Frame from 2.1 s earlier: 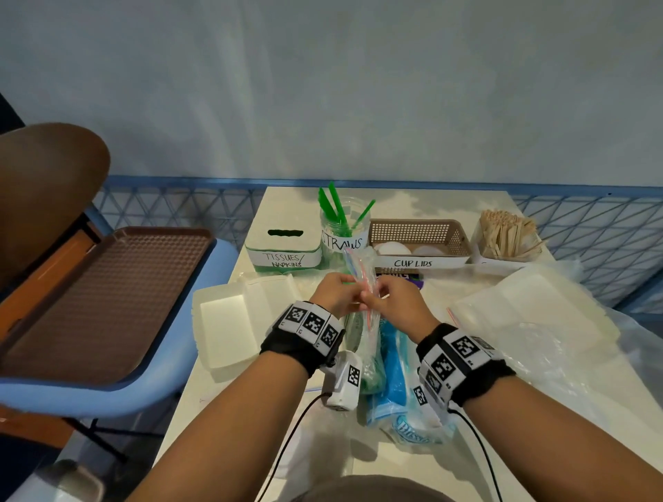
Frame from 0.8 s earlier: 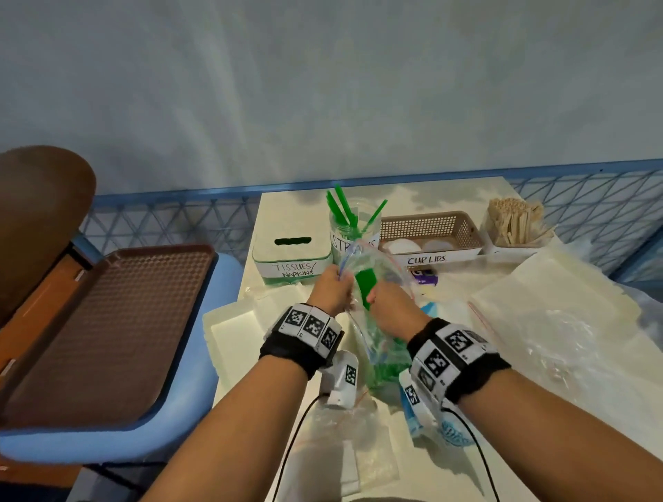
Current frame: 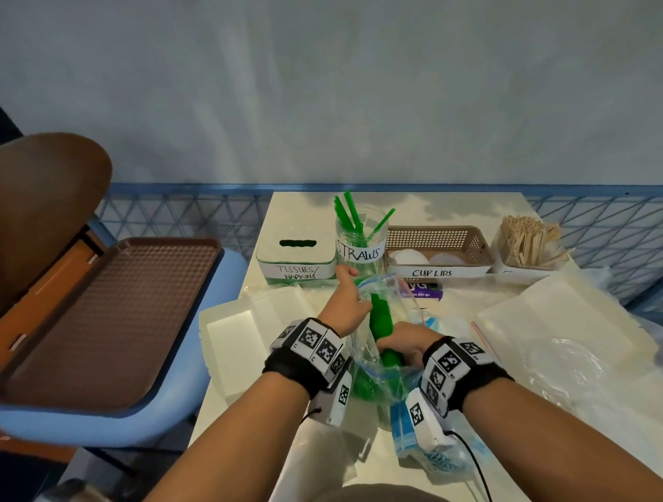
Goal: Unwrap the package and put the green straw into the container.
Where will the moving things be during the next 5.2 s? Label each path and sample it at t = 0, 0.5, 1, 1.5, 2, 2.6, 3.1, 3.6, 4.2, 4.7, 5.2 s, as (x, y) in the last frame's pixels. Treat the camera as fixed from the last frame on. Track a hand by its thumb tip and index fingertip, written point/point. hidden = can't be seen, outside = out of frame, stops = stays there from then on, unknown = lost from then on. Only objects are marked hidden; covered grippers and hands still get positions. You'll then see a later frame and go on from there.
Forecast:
bundle of green straws: (384, 329) (399, 330) (396, 337) (399, 332) (399, 323) (432, 331) (423, 260) (393, 159) (372, 178) (357, 213) (361, 220)
left hand: (363, 299)/(359, 275) (392, 372)/(381, 313) (375, 399)/(374, 319) (376, 386)/(369, 329) (387, 398)/(376, 331) (366, 271)/(368, 278) (383, 176)/(394, 194) (409, 123)/(399, 115) (367, 245)/(331, 209) (374, 238)/(351, 195) (370, 234)/(337, 193)
right hand: (375, 350)/(381, 351) (390, 337)/(393, 335) (381, 328)/(383, 328) (383, 324)/(385, 319) (387, 309)/(387, 310) (417, 348)/(417, 341) (405, 286)/(411, 277) (368, 173)/(371, 166) (351, 176)/(357, 174) (354, 190)/(356, 185) (386, 166)/(402, 142)

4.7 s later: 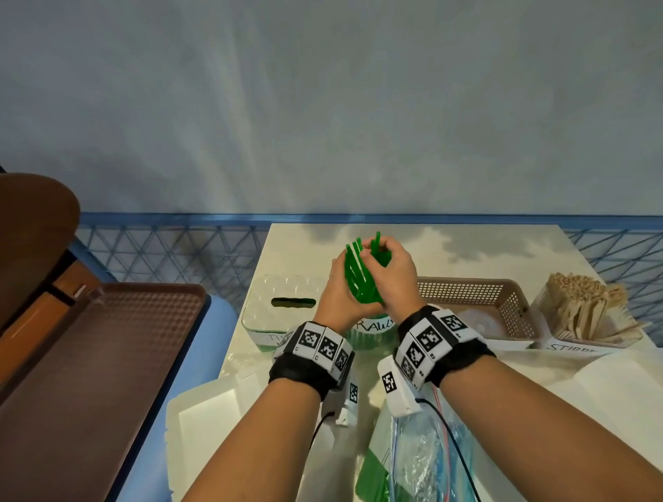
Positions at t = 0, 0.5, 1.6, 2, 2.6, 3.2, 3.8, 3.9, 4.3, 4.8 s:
clear zip bag (straw package): (404, 455) (404, 455) (415, 454) (420, 460) (417, 465) (343, 372) (338, 361) (336, 356) (292, 307) (219, 253)
bundle of green straws: hidden hidden (417, 433) (422, 449) (401, 415) (379, 380) (381, 365) (378, 357) (381, 332) (416, 200)
bundle of green straws: hidden hidden hidden hidden (386, 441) (308, 347) (302, 345) (300, 337) (238, 310) (173, 291)
left hand: (387, 310)/(358, 251) (382, 315)/(340, 256) (394, 423)/(391, 439) (415, 431)/(423, 431) (404, 386)/(377, 352) (342, 390)/(332, 361) (350, 385)/(334, 358) (340, 373)/(321, 348) (278, 331)/(263, 326) (219, 277)/(223, 283)
right hand: (362, 249)/(364, 240) (406, 246)/(429, 209) (398, 448)/(407, 465) (422, 431)/(402, 422) (429, 437)/(416, 407) (342, 406)/(342, 379) (341, 380)/(343, 366) (344, 385)/(347, 368) (371, 371)/(371, 367) (364, 242)/(373, 237)

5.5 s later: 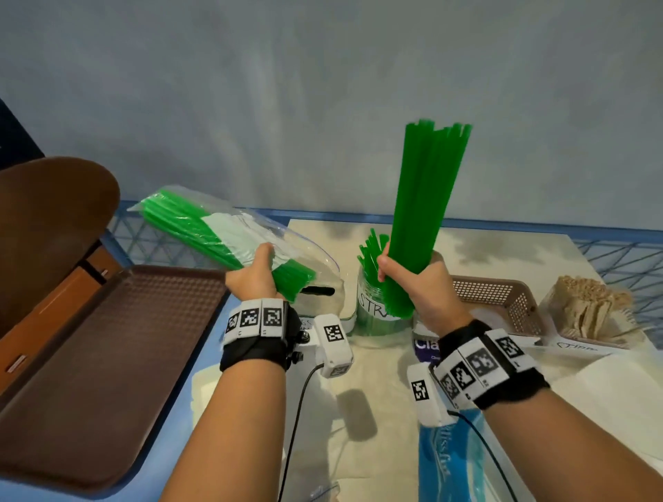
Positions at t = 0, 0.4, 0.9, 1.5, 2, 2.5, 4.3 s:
clear zip bag (straw package): (247, 243) (272, 247) (276, 249) (281, 256) (291, 258) (264, 273) (381, 315)
bundle of green straws: (420, 217) (413, 220) (406, 210) (396, 234) (400, 268) stops
bundle of green straws: (225, 244) (257, 245) (259, 247) (265, 252) (273, 251) (219, 270) (346, 285)
left hand: (274, 246)/(253, 254) (300, 254)/(275, 251) (301, 260)/(282, 251) (306, 266)/(286, 258) (312, 269)/(292, 256) (267, 313)/(258, 282) (322, 295)/(334, 282)
right hand: (377, 257)/(381, 261) (375, 246)/(385, 239) (373, 227)/(380, 228) (366, 244)/(383, 237) (378, 232)/(409, 213) (337, 300)/(331, 295) (339, 359)/(335, 341)

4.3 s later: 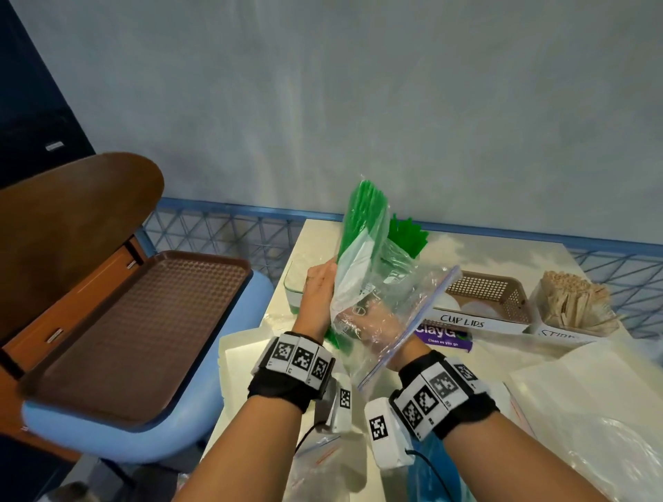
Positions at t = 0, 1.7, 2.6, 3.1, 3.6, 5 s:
clear zip bag (straw package): (383, 285) (405, 279) (406, 288) (384, 287) (393, 292) (321, 327)
bundle of green straws: (355, 259) (393, 260) (390, 269) (378, 274) (375, 279) (448, 237)
left hand: (336, 265)/(345, 257) (361, 282)/(350, 267) (345, 271)/(337, 279) (306, 268)/(302, 277) (329, 274)/(310, 267) (280, 327)/(272, 318)
right hand: (347, 318)/(344, 308) (355, 289)/(355, 298) (350, 292)/(351, 303) (351, 290)/(352, 319) (363, 315)/(359, 311) (414, 277)/(421, 257)

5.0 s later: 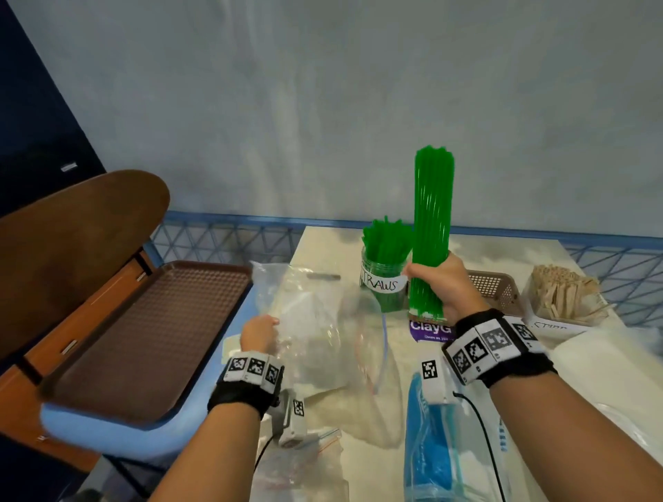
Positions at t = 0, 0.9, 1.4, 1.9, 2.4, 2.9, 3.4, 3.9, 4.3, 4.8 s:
clear zip bag (straw package): (319, 326) (363, 391) (363, 391) (363, 391) (363, 391) (363, 391) (363, 391) (363, 391) (363, 391) (357, 371)
bundle of green straws: (431, 233) (450, 206) (431, 189) (415, 200) (413, 208) (400, 221) (392, 241) (387, 252) stops
left hand: (279, 326)/(272, 318) (388, 238)/(350, 202) (395, 266)/(372, 226) (400, 263)/(378, 228) (396, 268)/(382, 236) (399, 269)/(387, 233) (390, 262)/(378, 224) (378, 258)/(347, 226) (327, 310)/(302, 297) (330, 312)/(329, 321)
right hand: (401, 272)/(408, 254) (411, 243)/(425, 235) (397, 226)/(412, 217) (381, 226)/(401, 223) (385, 233)/(400, 230) (375, 240)/(398, 221) (374, 246)/(404, 209) (396, 247)/(421, 230) (358, 346)/(372, 326) (353, 325)/(371, 284)

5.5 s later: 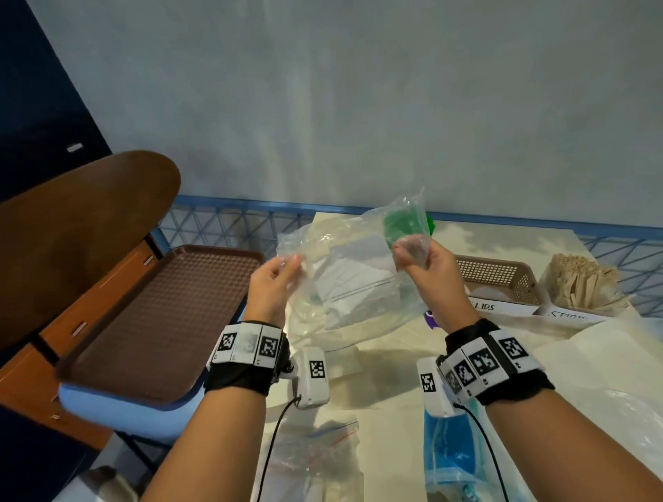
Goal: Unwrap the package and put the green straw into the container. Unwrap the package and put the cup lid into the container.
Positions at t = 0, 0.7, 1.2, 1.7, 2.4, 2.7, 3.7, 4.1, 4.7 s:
clear zip bag (straw package): (354, 274) (342, 299) (319, 308) (281, 298) (280, 467) (312, 443) (332, 421) (337, 411) (337, 422)
empty clear zip bag with red seal: (311, 463) (311, 463) (311, 463) (311, 463) (311, 463) (313, 456) (335, 429) (340, 420) (338, 431)
left hand: (298, 258)/(304, 262) (314, 311)/(307, 265) (281, 280)/(286, 272) (210, 283)/(225, 281) (225, 475)/outside (255, 444)/(262, 495) (315, 447)/(291, 389) (334, 454)/(321, 427) (309, 450)/(293, 413)
right hand: (395, 249)/(394, 243) (323, 235)/(322, 246) (310, 252)/(322, 204) (336, 307)/(335, 301) (336, 465)/outside (367, 424)/(369, 425) (351, 422)/(353, 364) (331, 443)/(331, 405) (361, 431)/(366, 391)

